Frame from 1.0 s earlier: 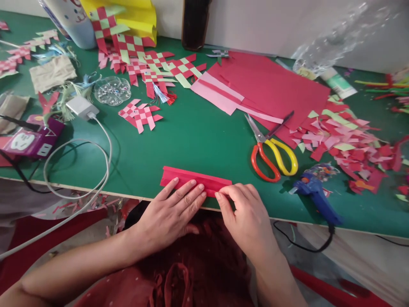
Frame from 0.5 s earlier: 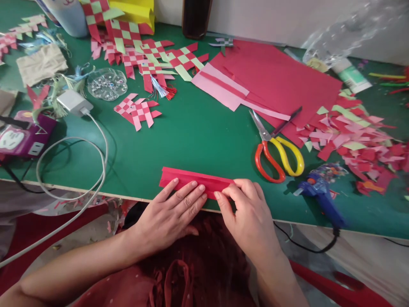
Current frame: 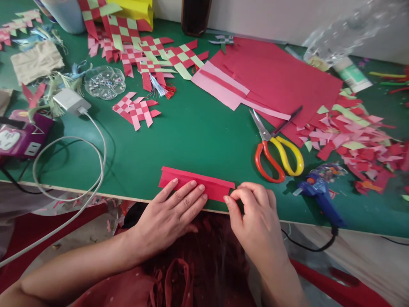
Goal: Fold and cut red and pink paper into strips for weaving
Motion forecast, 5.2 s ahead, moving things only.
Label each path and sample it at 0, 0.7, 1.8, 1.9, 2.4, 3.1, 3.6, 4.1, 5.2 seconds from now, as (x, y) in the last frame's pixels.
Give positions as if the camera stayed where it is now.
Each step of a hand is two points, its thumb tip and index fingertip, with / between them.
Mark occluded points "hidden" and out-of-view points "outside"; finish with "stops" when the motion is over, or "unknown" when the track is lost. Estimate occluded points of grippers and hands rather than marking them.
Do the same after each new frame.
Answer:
folded red paper: (197, 183) (197, 182) (202, 186) (203, 185) (204, 184) (192, 170) (183, 171) (182, 168) (184, 174)
slim purple craft knife: (288, 121) (288, 121) (288, 121) (288, 121) (288, 121) (288, 121) (279, 128) (298, 115) (284, 176)
narrow pink paper strip: (266, 110) (266, 110) (266, 110) (266, 110) (266, 110) (266, 110) (266, 110) (273, 108) (277, 105)
left hand: (197, 227)/(206, 197) (196, 224)/(203, 195) (183, 182)/(187, 177) (184, 181)/(188, 176) (180, 182)/(188, 171) (180, 209)/(182, 187) (171, 195)/(186, 193) (185, 221)/(196, 184) (198, 225)/(204, 178)
right hand: (229, 197)/(232, 200) (216, 214)/(206, 199) (252, 182)/(245, 173) (245, 183)/(239, 178) (235, 185)/(224, 179) (283, 162)/(274, 148) (286, 115)/(295, 114) (295, 102)/(295, 104) (279, 183)/(275, 163)

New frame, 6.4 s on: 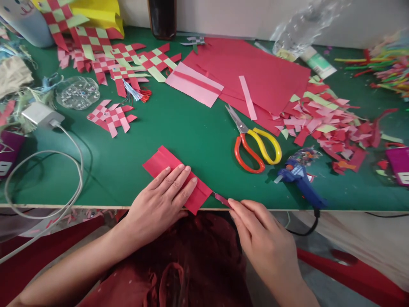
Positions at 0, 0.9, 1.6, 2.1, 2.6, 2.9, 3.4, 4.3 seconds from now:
slim purple craft knife: (225, 202) (224, 200) (224, 199) (223, 196) (224, 195) (224, 196) (221, 194) (215, 188)
right hand: (235, 212)/(229, 201) (234, 207)/(227, 197) (233, 205)/(227, 196) (234, 202)/(225, 194) (235, 200)/(226, 193) (235, 200)/(225, 194) (232, 199)/(222, 192) (226, 191)/(217, 186)

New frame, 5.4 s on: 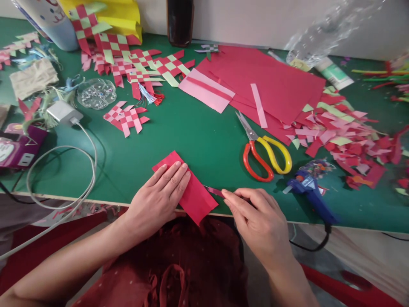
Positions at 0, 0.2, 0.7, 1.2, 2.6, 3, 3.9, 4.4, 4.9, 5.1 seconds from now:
folded red paper: (189, 189) (189, 189) (188, 189) (189, 189) (190, 196) (190, 197) (191, 200) stops
slim purple craft knife: (220, 194) (216, 191) (216, 188) (216, 185) (210, 183) (208, 177) (205, 177) (202, 173) (199, 170) (198, 170)
left hand: (192, 209)/(190, 174) (191, 208)/(190, 173) (189, 207)/(190, 173) (189, 208)/(190, 174) (186, 207)/(185, 171) (185, 205)/(186, 171) (185, 210)/(181, 171) stops
right hand: (230, 198)/(222, 192) (226, 196)/(218, 190) (225, 193)/(217, 187) (223, 189)/(216, 183) (218, 187)/(210, 180) (215, 181)/(207, 175) (212, 180)/(204, 174) (208, 176)/(201, 171) (205, 173)/(198, 168) (205, 171)/(198, 165)

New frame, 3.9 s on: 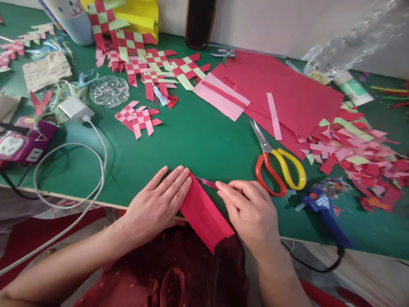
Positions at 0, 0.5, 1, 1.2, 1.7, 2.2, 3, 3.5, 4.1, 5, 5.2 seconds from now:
folded red paper: (200, 211) (201, 211) (201, 209) (201, 210) (202, 210) (202, 209) (202, 204) (202, 199) (199, 205) (203, 204) (199, 205)
slim purple craft knife: (215, 186) (212, 183) (208, 179) (207, 179) (226, 172) stops
right hand: (223, 191)/(215, 184) (220, 186)/(212, 181) (216, 183)/(210, 177) (216, 181)/(209, 174) (213, 196)/(221, 195) (273, 142)/(275, 151) (255, 174)/(254, 162) (221, 201)/(221, 202) (221, 207)/(211, 203) (237, 219)/(224, 210) (236, 215)/(221, 208)

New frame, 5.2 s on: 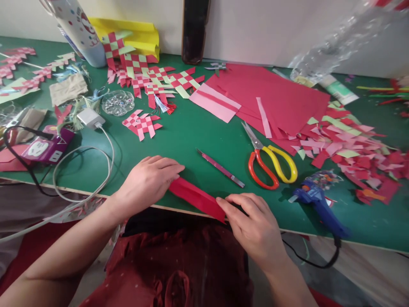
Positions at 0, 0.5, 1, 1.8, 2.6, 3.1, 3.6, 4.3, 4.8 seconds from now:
folded red paper: (196, 197) (212, 205) (208, 213) (204, 218) (205, 220) (207, 213) (211, 205) (206, 215) (207, 222)
left hand: (178, 176)/(184, 169) (198, 192)/(193, 195) (195, 200)/(192, 207) (211, 206)/(207, 214) (210, 205)/(202, 214) (202, 199)/(199, 207) (183, 190)/(182, 192) (197, 200)/(196, 205) (202, 205)/(204, 210)
right hand: (231, 206)/(217, 200) (244, 209)/(239, 194) (230, 204)/(231, 215) (230, 200)/(222, 212) (217, 205)/(216, 211) (226, 201)/(227, 210) (242, 197)/(243, 209) (220, 206)/(219, 211) (214, 207)/(214, 213)

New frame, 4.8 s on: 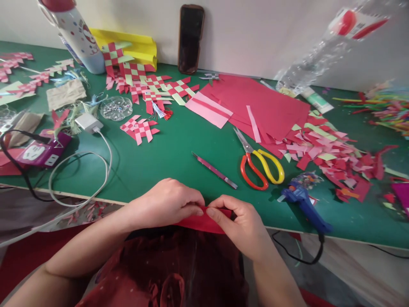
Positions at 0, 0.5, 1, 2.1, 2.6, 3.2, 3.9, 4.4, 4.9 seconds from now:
folded red paper: (202, 222) (200, 216) (203, 212) (203, 210) (206, 208) (205, 195) (204, 197) (205, 198) (202, 197)
left hand: (197, 206)/(199, 211) (196, 205)/(195, 212) (184, 196)/(182, 206) (197, 198)/(196, 200) (179, 183)/(176, 194) (199, 226)/(200, 195) (193, 232)/(200, 195) stops
right hand: (209, 207)/(208, 213) (236, 196)/(228, 198) (226, 201)/(225, 209) (212, 199)/(210, 205) (224, 201)/(224, 209) (221, 195)/(219, 191) (229, 201)/(208, 189) (228, 200)/(208, 188) (220, 200)/(204, 185)

